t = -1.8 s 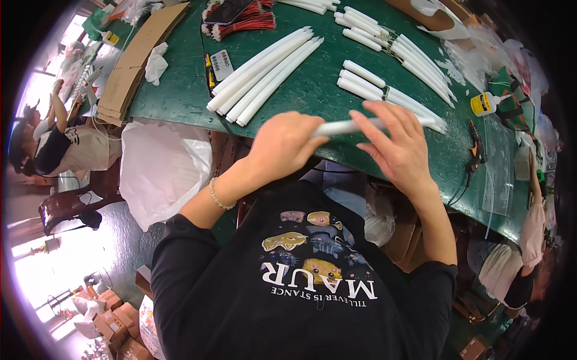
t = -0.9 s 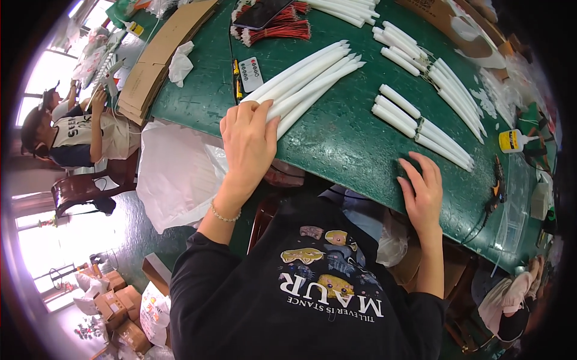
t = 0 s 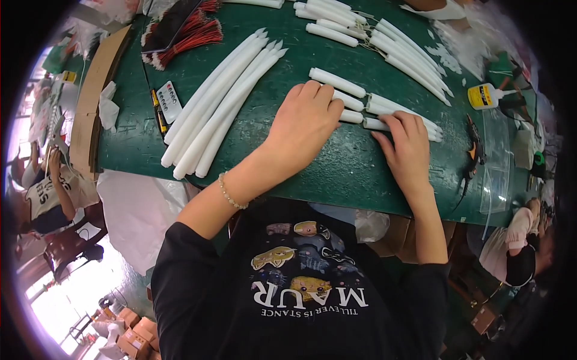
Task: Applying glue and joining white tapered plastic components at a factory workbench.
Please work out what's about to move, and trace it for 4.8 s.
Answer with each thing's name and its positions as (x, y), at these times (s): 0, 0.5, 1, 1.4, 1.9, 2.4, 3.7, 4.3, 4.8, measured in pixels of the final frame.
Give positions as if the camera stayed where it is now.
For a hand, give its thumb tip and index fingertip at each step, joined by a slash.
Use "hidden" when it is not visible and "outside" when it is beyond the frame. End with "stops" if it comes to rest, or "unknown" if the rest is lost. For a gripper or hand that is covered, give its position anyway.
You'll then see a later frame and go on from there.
white plastic taper candle: (371, 123) (365, 149) (367, 159) (362, 166) (368, 159) (358, 177) hidden hidden hidden
white plastic taper candle: (374, 109) (374, 109) (374, 109) (374, 109) (374, 109) (374, 109) (375, 111) (369, 141) (361, 157)
left hand: (333, 125)/(338, 107) (340, 158)/(340, 143) (346, 168)/(339, 154) (338, 174)/(334, 161) (342, 168)/(338, 153) (335, 182)/(330, 168) (330, 124)/(337, 103) (343, 145)/(342, 137) (343, 166)/(337, 154)
right hand: (380, 133)/(386, 117) (370, 155)/(373, 139) (369, 167)/(371, 150) (359, 176)/(364, 161) (366, 169)/(369, 152) (368, 182)/(368, 166) (378, 115)/(384, 101) (370, 147)/(373, 132) (367, 166)/(366, 150)

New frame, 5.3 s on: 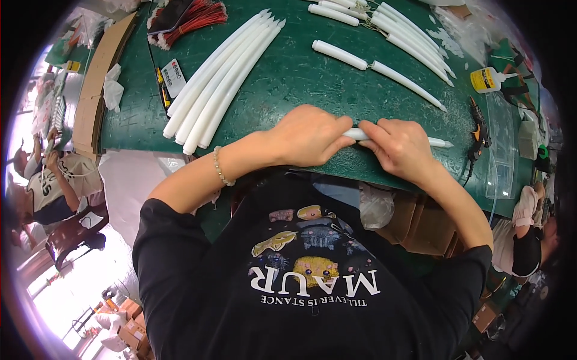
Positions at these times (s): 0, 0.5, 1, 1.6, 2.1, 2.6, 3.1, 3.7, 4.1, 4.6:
white plastic taper candle: (362, 135) (360, 140) (353, 159) (356, 153) (319, 121) (207, 75) hidden hidden hidden hidden
white plastic taper candle: (380, 68) (380, 68) (380, 68) (380, 68) (380, 68) (380, 68) (380, 72) (374, 99) (374, 110) (375, 118)
left hand: (346, 145)/(338, 135) (342, 148)/(337, 130) (333, 168)/(331, 157) (326, 167)/(326, 152) (289, 140)/(281, 127) (202, 105)/(197, 89) (345, 67)/(350, 51) (345, 107)/(343, 89) (352, 118)/(347, 101) (353, 125)/(356, 109)
right hand: (367, 145)/(364, 129) (368, 149)/(368, 132) (372, 167)/(364, 148) (375, 159)/(365, 138) (361, 149)/(347, 125) (393, 109)/(392, 86) (381, 77)/(385, 66) (377, 107)/(377, 91) (377, 120)/(376, 103) (377, 128)/(376, 110)

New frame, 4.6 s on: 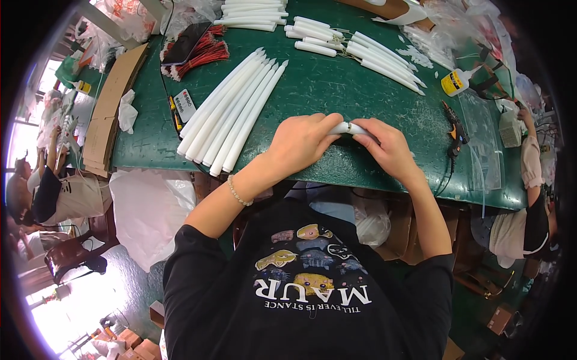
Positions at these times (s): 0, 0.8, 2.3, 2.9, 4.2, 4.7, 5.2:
white plastic taper candle: (353, 129) (351, 140) (298, 142) (227, 104) hidden hidden hidden
bunch of white taper candles: (227, 112) (227, 112) (227, 112) (227, 112) (286, 40) (311, 62) (329, 68)
left hand: (336, 137)/(337, 123) (336, 149)/(335, 137) (277, 158)/(274, 150) (221, 143)/(214, 126) (315, 8)/outside (350, 52)/(318, 6) (383, 60)/(349, 11)
right hand: (357, 138)/(354, 123) (356, 148)/(353, 133) (312, 146)/(303, 130) (282, 113)/(276, 96) (280, 39)/outside (297, 87)/(336, 38) (300, 111)/(305, 46)

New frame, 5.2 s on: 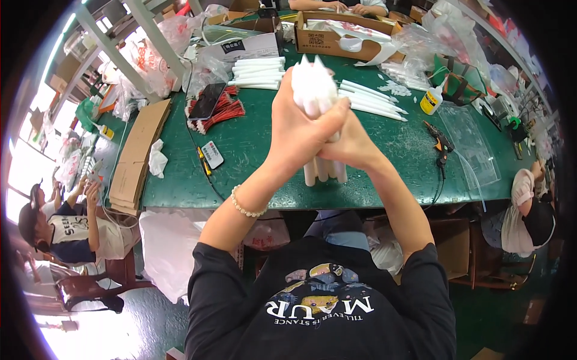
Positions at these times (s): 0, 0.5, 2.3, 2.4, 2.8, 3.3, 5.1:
bunch of white taper candles: (319, 117) (457, 247) (382, 268) (387, 271) (388, 260) (384, 255) hidden
left hand: (350, 104)/(326, 75) (473, 264)/(487, 231) (379, 238)/(376, 237) (389, 243)/(387, 245) (385, 252)/(383, 251) (386, 254)/(385, 254) (377, 233)/(381, 227)
right hand: (306, 149)/(303, 103) (447, 219)/(462, 184) (376, 252)/(372, 254) (385, 251)/(383, 254) (383, 228)/(378, 230) (361, 222)/(356, 226) (367, 236)/(367, 238)

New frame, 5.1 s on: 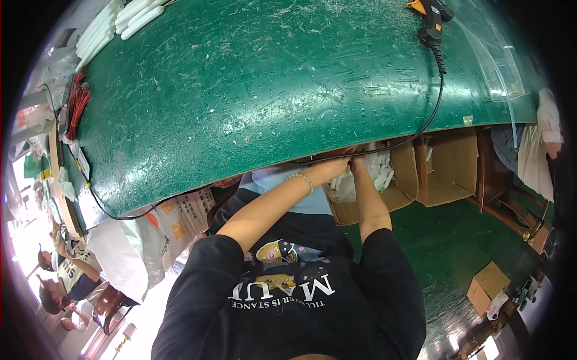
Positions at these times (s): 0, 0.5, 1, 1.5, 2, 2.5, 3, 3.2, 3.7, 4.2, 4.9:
short white plastic tube: (142, 22) (142, 22) (142, 22) (142, 22) (142, 22) (142, 22) (142, 22) (142, 22) (157, 17) (169, 44) (169, 44)
short white plastic tube: hidden hidden hidden hidden hidden hidden hidden hidden hidden (156, 16) (170, 15)
left hand: (355, 152)/(360, 142) (369, 169)/(367, 162) (213, 219)/(240, 192) (147, 7)/outside (174, 1)/outside (171, 3)/outside outside outside (157, 12)/(160, 5) (154, 15)/(148, 5) (162, 15)/(163, 3)
right hand: (356, 142)/(357, 142) (355, 175)/(361, 174) unknown

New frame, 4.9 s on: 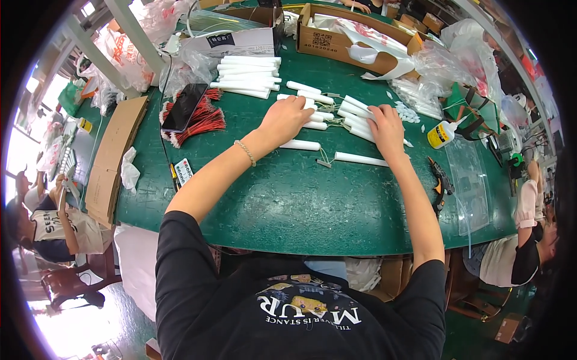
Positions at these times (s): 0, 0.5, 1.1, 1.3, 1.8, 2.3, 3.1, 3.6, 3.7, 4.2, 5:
short white plastic tube: (310, 125) (305, 130) (299, 160) stops
white tapered candle top: (374, 139) (372, 139) (372, 171) stops
short white plastic tube: hidden (314, 116) (313, 121) (314, 121) (313, 120) (314, 120) (309, 146) stops
white tapered candle top: hidden (363, 122) (364, 127) (364, 128) (366, 123) (379, 128) (373, 159) stops
short white plastic tube: hidden hidden hidden hidden hidden (300, 105) (300, 105) (301, 105) (299, 107) (296, 112) (292, 120)
white tapered candle top: hidden hidden hidden hidden hidden hidden (370, 115) (364, 118) (364, 120) (363, 120) (363, 125)
left hand: (305, 120)/(310, 112) (313, 134)/(316, 113) (314, 126)/(313, 118) (313, 122)/(313, 118) (314, 121)/(314, 118) (314, 122)/(314, 118) (310, 125)/(312, 123) (318, 115)/(317, 108) (317, 113)/(316, 107) (319, 100)/(317, 97) (322, 117)/(318, 112)
right hand: (369, 118)/(372, 110) (357, 136)/(365, 127) (365, 128)/(369, 121) (364, 124)/(368, 121) (361, 125)/(366, 119) (360, 120)/(367, 114) (360, 135)/(363, 132) (358, 120)/(361, 113) (358, 121)/(362, 115) (355, 122)/(358, 116) (357, 127)/(358, 119)

